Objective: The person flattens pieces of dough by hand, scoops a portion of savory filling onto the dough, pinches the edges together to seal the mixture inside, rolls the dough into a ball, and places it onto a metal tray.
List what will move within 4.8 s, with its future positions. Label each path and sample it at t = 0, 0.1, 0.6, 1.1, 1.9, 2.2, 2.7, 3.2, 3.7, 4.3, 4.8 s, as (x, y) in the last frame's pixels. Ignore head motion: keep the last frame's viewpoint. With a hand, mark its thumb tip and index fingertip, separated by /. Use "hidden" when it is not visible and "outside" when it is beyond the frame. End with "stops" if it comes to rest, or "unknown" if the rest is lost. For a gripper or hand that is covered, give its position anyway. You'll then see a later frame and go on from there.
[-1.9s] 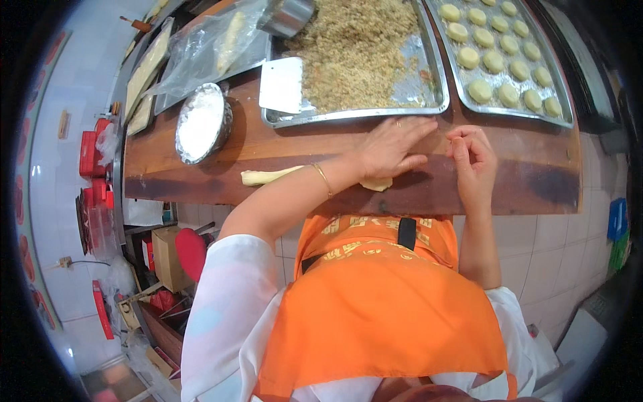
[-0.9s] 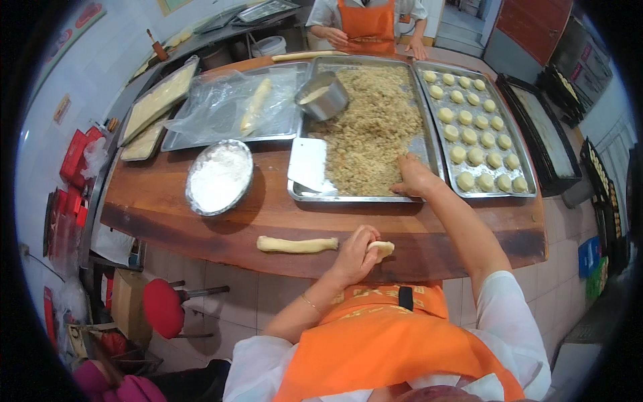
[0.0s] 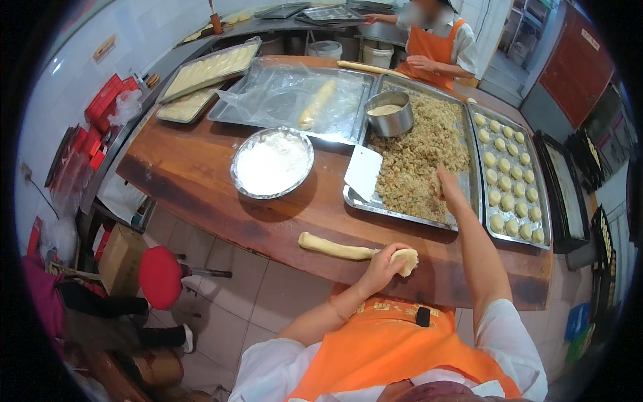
round dough piece: (405, 261) (406, 261) (405, 260) (405, 261) (402, 259) (417, 215) (429, 186) (432, 187) (423, 199) (401, 180) (410, 199)
portion of savory filling: hidden hidden (439, 181) (455, 174) (452, 185) (449, 173) (436, 188) (433, 189) (425, 198) (402, 179) hidden
left hand: (406, 259)/(409, 250) (407, 259)/(410, 249) (405, 258)/(408, 249) (408, 259)/(412, 252) (406, 255)/(409, 251) (417, 205)/(423, 203) (427, 178)/(432, 175) (418, 169)/(436, 171) (407, 172)/(418, 179) (382, 166)/(399, 166) (400, 177)/(411, 178)
right hand: (436, 169)/(431, 176) (433, 169)/(430, 175) (440, 168)/(437, 184) (465, 162)/(451, 161) (460, 163)/(451, 175) (452, 164)/(446, 163) (434, 191)/(437, 175) (438, 188)/(440, 178) (433, 199)/(437, 175) (438, 180)/(446, 159) (410, 206)/(415, 177)

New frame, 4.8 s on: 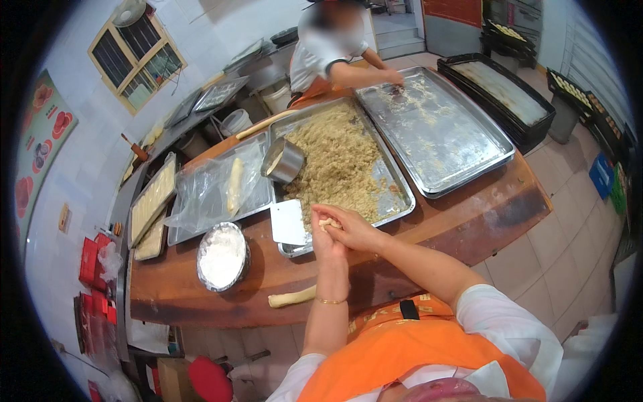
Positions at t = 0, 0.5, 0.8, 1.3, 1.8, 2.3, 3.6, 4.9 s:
round dough piece: (329, 224) (334, 232) (337, 238) (341, 240) (344, 236) (347, 231) (339, 165) (373, 225)
left hand: (312, 211)/(322, 205) (314, 218)/(326, 211) (314, 226)/(333, 215) (318, 226)/(335, 215) (327, 233)/(344, 214) (327, 233)/(346, 220) (349, 147)/(309, 116) (368, 208)/(360, 195)
right hand: (328, 231)/(317, 206) (335, 246)/(317, 219) (335, 241)/(320, 224) (336, 256)/(319, 224) (331, 237)/(325, 223) (333, 231)/(321, 204) (416, 144)/(422, 74) (369, 249)/(358, 203)

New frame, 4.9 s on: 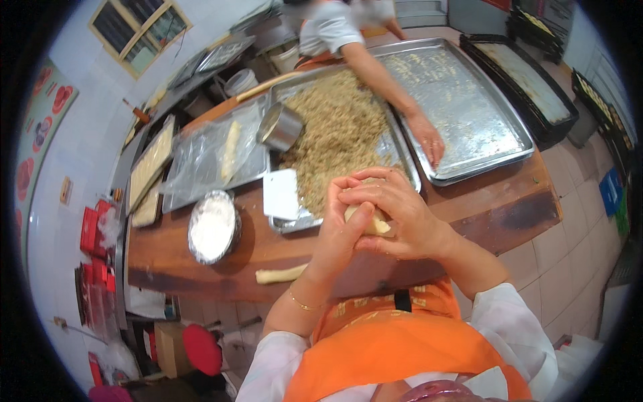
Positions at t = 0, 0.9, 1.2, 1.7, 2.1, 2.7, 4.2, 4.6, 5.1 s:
round dough piece: (367, 219) (338, 260) (342, 263) (347, 258) (346, 257) (341, 252) (357, 258) stops
left hand: (363, 200)/(357, 179) (313, 257)/(350, 237) (322, 258)/(359, 244) (330, 269)/(363, 233) (330, 262)/(358, 234) (318, 240)/(342, 235) (361, 257)/(359, 241) (370, 227)/(359, 214) (368, 237)/(362, 215)
right hand: (360, 246)/(351, 193) (336, 249)/(319, 248) (332, 253)/(313, 248) (351, 238)/(324, 246) (353, 234)/(320, 245) (342, 238)/(349, 230) (392, 251)/(384, 239) (408, 239)/(402, 234) (413, 232)/(409, 229)

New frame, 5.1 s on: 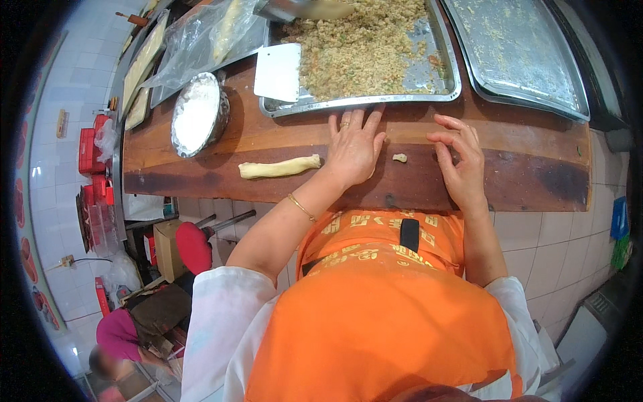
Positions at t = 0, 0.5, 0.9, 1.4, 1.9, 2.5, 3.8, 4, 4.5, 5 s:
round dough piece: (366, 161) (367, 162) (362, 149) (500, 60) (493, 66) stops
long dough roll: (280, 169) (280, 169) (280, 169) (280, 169) (280, 169) (286, 167) (298, 148) (295, 139) (290, 136) (290, 136)
round dough piece: hidden hidden hidden hidden hidden hidden hidden (331, 165) (436, 142) (427, 159)
left hand: (380, 135)/(378, 107) (376, 170)/(367, 134) (338, 132)/(370, 127) (312, 142)/(339, 131) (294, 152)/(305, 140) (275, 181)/(266, 156) (326, 148)/(323, 149) (323, 138)/(317, 145) (370, 165)/(368, 159) (373, 132)/(369, 127)
right hand: (440, 144)/(436, 138) (445, 159)/(440, 153) (376, 171)/(365, 129) (493, 71)/(495, 44) (500, 51)/(496, 42) (297, 129)/(287, 120) (322, 169)/(324, 157) (329, 171)/(327, 163) (435, 144)/(434, 137) (432, 155)/(437, 152)

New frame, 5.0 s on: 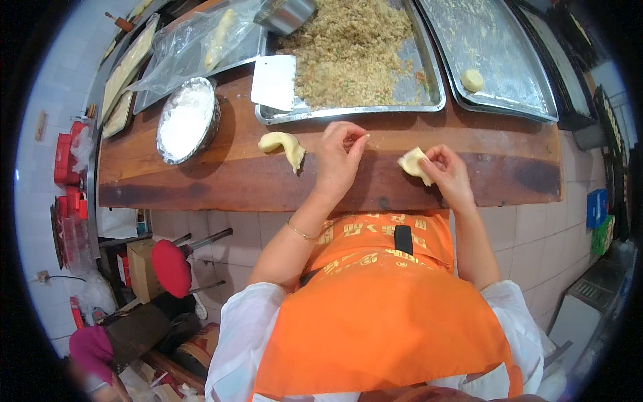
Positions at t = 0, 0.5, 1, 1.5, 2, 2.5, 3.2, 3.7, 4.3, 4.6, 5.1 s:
round dough piece: (416, 165) (394, 172) (357, 132) (386, 164) (375, 189) (370, 179) (362, 166) (348, 166) (342, 164) (338, 162) (329, 155)
left hand: (367, 141)/(363, 135) (383, 172)/(393, 163) (345, 137)/(349, 130) (380, 169)/(384, 160) (384, 147)/(394, 127) (405, 165)/(410, 133) (359, 168)/(358, 160) (347, 171)/(347, 156) (343, 166)/(347, 152) (340, 167)/(345, 152) (330, 146)/(340, 140)
right hand: (421, 160)/(424, 158) (435, 154)/(429, 146) (443, 160)/(438, 154) (452, 167)/(447, 161) (446, 168)/(439, 162) (452, 165)/(445, 157) (378, 89)/(385, 79) (335, 80)/(337, 68) (364, 30)/(366, 49) (374, 24)/(367, 42) (377, 29)/(372, 45)

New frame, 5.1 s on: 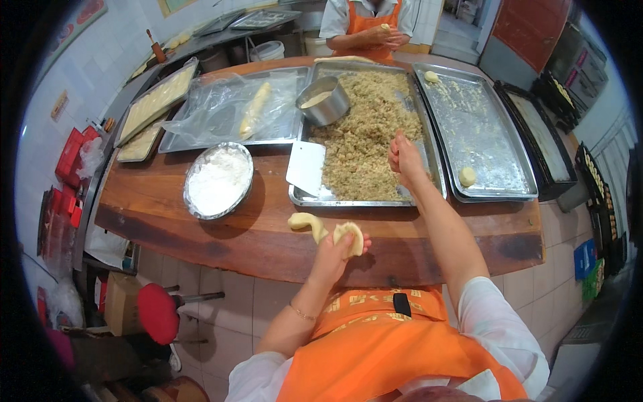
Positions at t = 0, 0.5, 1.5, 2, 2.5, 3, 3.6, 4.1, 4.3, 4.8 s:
round dough piece: (349, 238) (372, 162) (357, 169) (354, 177) (358, 173) (338, 180) (346, 197) (371, 180) (379, 157) (376, 163)
portion of savory filling: (383, 156) (375, 163) (357, 170) (357, 178) (347, 179) (338, 180) (347, 197) hidden hidden hidden
left hand: (352, 231)/(359, 227) (360, 154)/(371, 150) (331, 155)/(359, 148) (335, 159)/(354, 162) (342, 160)/(355, 163) (326, 170)/(343, 164) (331, 180)/(340, 181) (353, 154)/(360, 161) (362, 136)/(370, 143) (360, 147)/(371, 147)
right hand: (396, 133)/(390, 146) (376, 163)/(371, 145) (363, 175)/(367, 162) (370, 176)/(362, 160) (357, 180)/(353, 159) (388, 202)/(392, 200) (391, 190)/(395, 177) (377, 171)/(363, 147) (394, 144)/(390, 126) (385, 154)/(381, 133)

